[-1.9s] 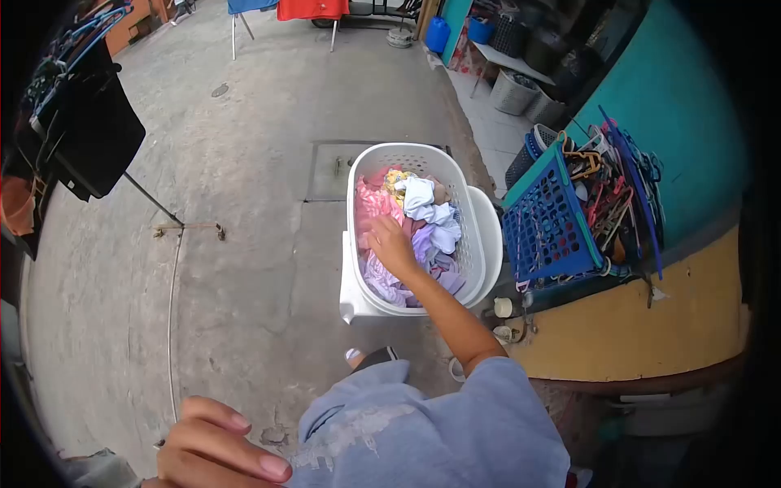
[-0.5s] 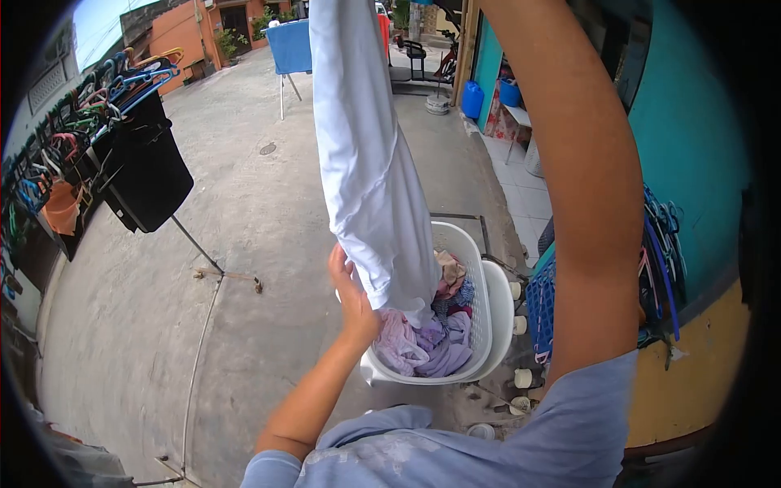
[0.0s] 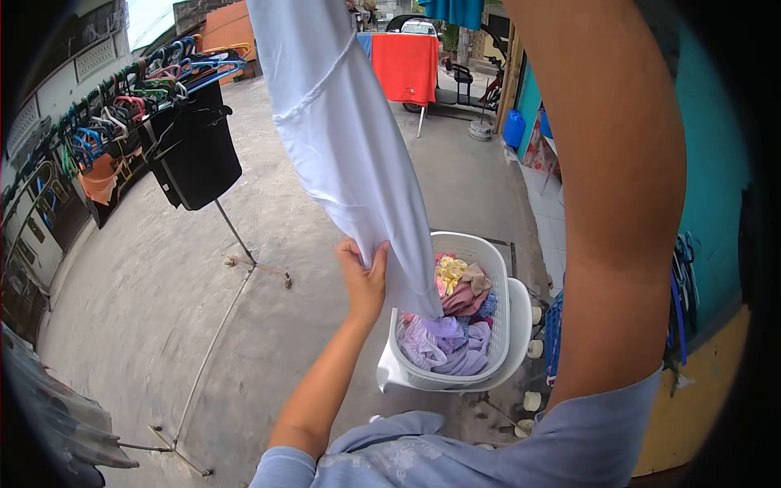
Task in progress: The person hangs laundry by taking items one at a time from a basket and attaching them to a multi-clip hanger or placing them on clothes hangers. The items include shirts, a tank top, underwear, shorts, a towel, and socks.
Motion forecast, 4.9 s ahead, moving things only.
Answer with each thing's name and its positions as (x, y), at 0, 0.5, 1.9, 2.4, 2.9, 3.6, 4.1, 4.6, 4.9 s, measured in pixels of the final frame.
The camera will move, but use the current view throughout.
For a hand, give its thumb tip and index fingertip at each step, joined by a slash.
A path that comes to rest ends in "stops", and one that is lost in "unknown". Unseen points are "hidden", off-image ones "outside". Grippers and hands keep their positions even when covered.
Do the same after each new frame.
white long-sleeved shirt: hidden hidden (329, 473) outside outside (178, 463) (152, 444) (117, 415) (86, 400)
blue plastic hanger: hidden hidden hidden (40, 202) (40, 202) (33, 193) (117, 366) (141, 388) (127, 377)

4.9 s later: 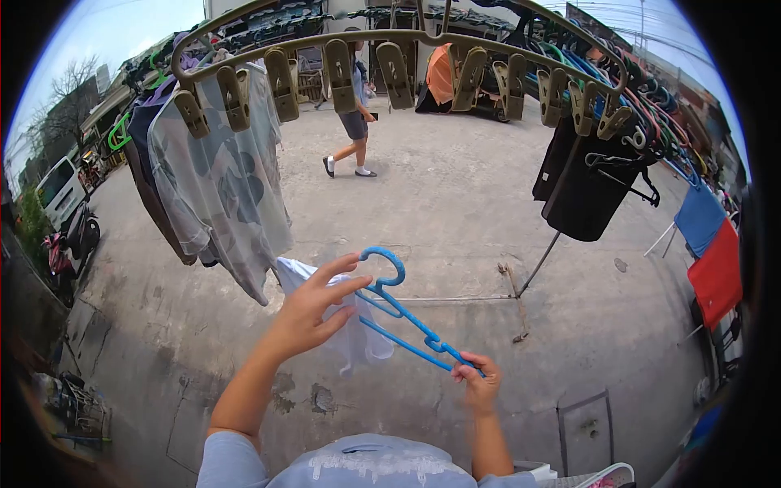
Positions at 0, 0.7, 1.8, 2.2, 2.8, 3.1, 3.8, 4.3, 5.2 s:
white long-sleeved shirt: (348, 327) (345, 392) (345, 392) (346, 382) (366, 381) (367, 374) (301, 220) (229, 178) (265, 211)
blue plastic hanger: (397, 315) (421, 350) (349, 352) (351, 339) (363, 348) (351, 338) (236, 101) (210, 50) (211, 49)
left hand: (353, 313)/(365, 279) (351, 354)/(346, 349) (285, 364)/(281, 361) (286, 347)/(282, 345) (296, 329)/(297, 318) (285, 297)/(291, 295) (256, 383)/(257, 379) (248, 433)/(251, 430) (269, 427)/(272, 425)
right hand: (461, 369)/(461, 356) (386, 387)/(390, 375) (454, 367)/(460, 359) (436, 376)/(442, 367) (422, 392)/(407, 371) (401, 401)/(383, 382) (247, 112)/(246, 112) (209, 55)/(209, 59) (229, 75)/(242, 68)

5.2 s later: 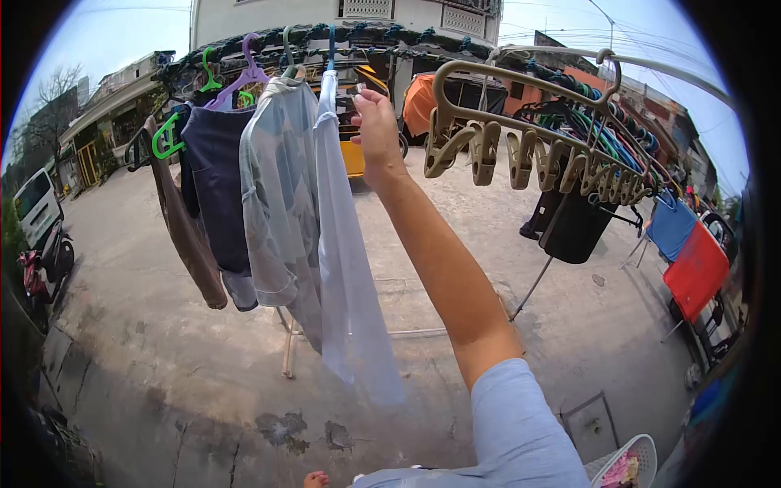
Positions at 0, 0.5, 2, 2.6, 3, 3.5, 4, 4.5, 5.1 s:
purple printed camisole: hidden (621, 484) hidden hidden hidden hidden hidden (672, 446) (661, 439)
left hand: (321, 472)/(322, 469) (353, 475)/(354, 473) (649, 467)/(650, 453) (662, 445)/(664, 431) (656, 428)/(655, 426) (623, 470)/(623, 450) (658, 430)/(655, 426) (622, 411)/(618, 396) (586, 395)/(580, 395)
right hand: (359, 101)/(358, 96) (509, 408)/(504, 403) unknown

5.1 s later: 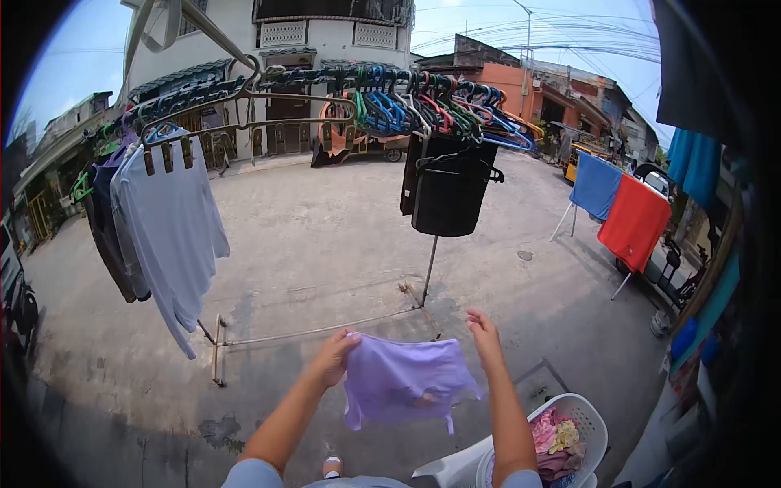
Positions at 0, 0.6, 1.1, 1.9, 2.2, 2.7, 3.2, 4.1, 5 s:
purple printed camisole: (406, 381) (325, 238) (372, 240) (374, 286) (424, 338) stops
lilac striped tank top: (499, 472) (499, 472) (499, 472) (499, 472) (499, 472) (499, 472) (568, 417) (331, 419) (339, 427)
brown multi-clip hanger: (244, 124) (250, 125) (258, 126) hidden hidden hidden (228, 125) stops
left hand: (360, 336)/(360, 337) (338, 189)/(338, 188) (346, 157)/(347, 157) (317, 256)/(313, 248) (286, 315)/(263, 304) outside/(555, 458) outside/(543, 470) (299, 394)/(300, 385) (303, 391)/(301, 391)
right hand: (470, 321)/(467, 311) (354, 124)/(348, 128) (354, 129)/(355, 125) (435, 358)/(434, 354) (526, 456)/(526, 461) (534, 453)/(537, 449) (596, 392)/(590, 394) (365, 409)/(369, 409) (381, 411)/(394, 386)

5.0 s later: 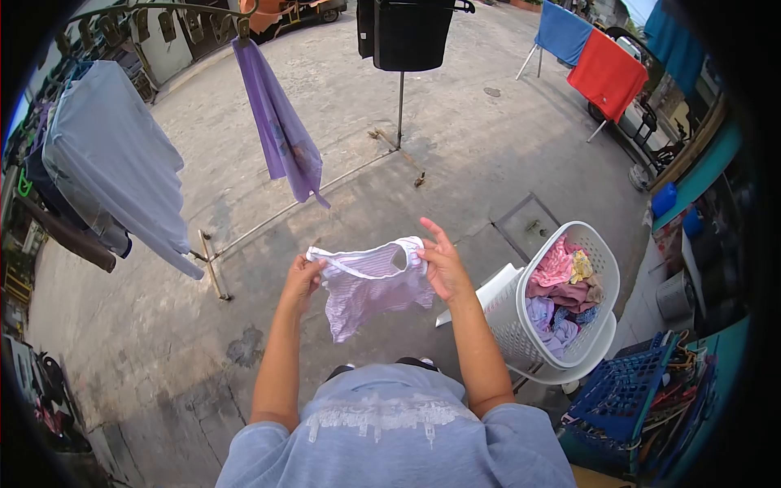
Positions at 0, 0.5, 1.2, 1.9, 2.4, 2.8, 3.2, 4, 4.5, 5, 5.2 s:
lilac striped tank top: (372, 287) (384, 248) (350, 298) (268, 233) (300, 225) (249, 183) (248, 148) (263, 133) (257, 144) stops
brown multi-clip hanger: (146, 18) (146, 18) (146, 18) (146, 18) (146, 18) (153, 4) (145, 9) (133, 12) stops
left hand: (321, 259)/(319, 260) (315, 197)/(312, 191) (295, 272)/(296, 263) (193, 212)/(188, 199) (228, 159)/(230, 158) (219, 107)/(220, 109) (198, 69)/(199, 73) (215, 51)/(215, 54) (202, 76)/(192, 70) (281, 229)/(277, 212) (310, 247)/(310, 233)
right hand: (419, 251)/(421, 219) (442, 208)/(446, 182) (386, 252)/(383, 241) (293, 170)/(292, 169) (227, 117)/(230, 103) (229, 24)/outside (209, 31)/(207, 24) (225, 30)/(219, 22) (249, 54)/(243, 26) (444, 276)/(441, 272) (532, 294)/(530, 290)

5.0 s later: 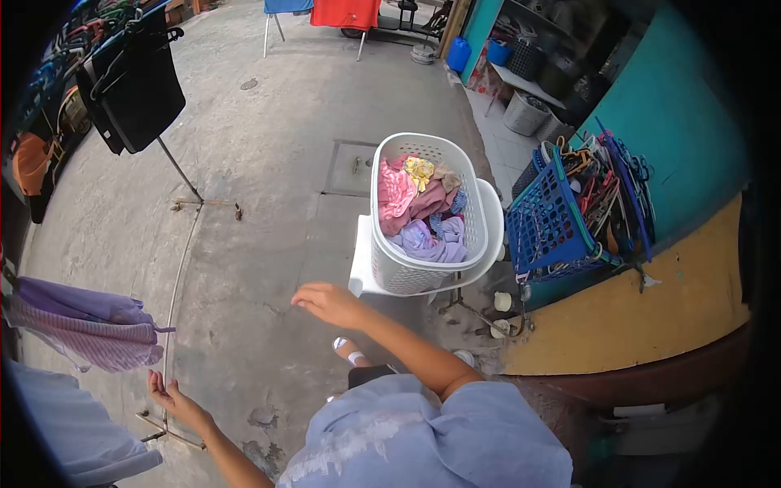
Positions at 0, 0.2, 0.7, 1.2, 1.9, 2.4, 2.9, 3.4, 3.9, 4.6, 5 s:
pink striped tank top: (394, 189) (394, 189) (392, 185) (418, 126) (257, 343) (250, 411) (298, 389) (236, 441) (195, 476) (117, 443) (63, 390)
left hand: (166, 384)/(152, 374) (197, 374)/(187, 363) (297, 311)/(297, 299) (316, 280)/(315, 271) (240, 327)/(224, 310) (210, 434)/(198, 418) (304, 432)/(299, 429) (219, 475)/(212, 473) outside unknown
right hand: (303, 303)/(297, 301) (391, 240)/(386, 238) (393, 211)/(398, 203) (413, 90)/(406, 99) (215, 333)/(214, 346) (212, 361)/(212, 364) (318, 373)/(314, 372) (229, 407)/(211, 400) (184, 447)/(178, 442) unknown

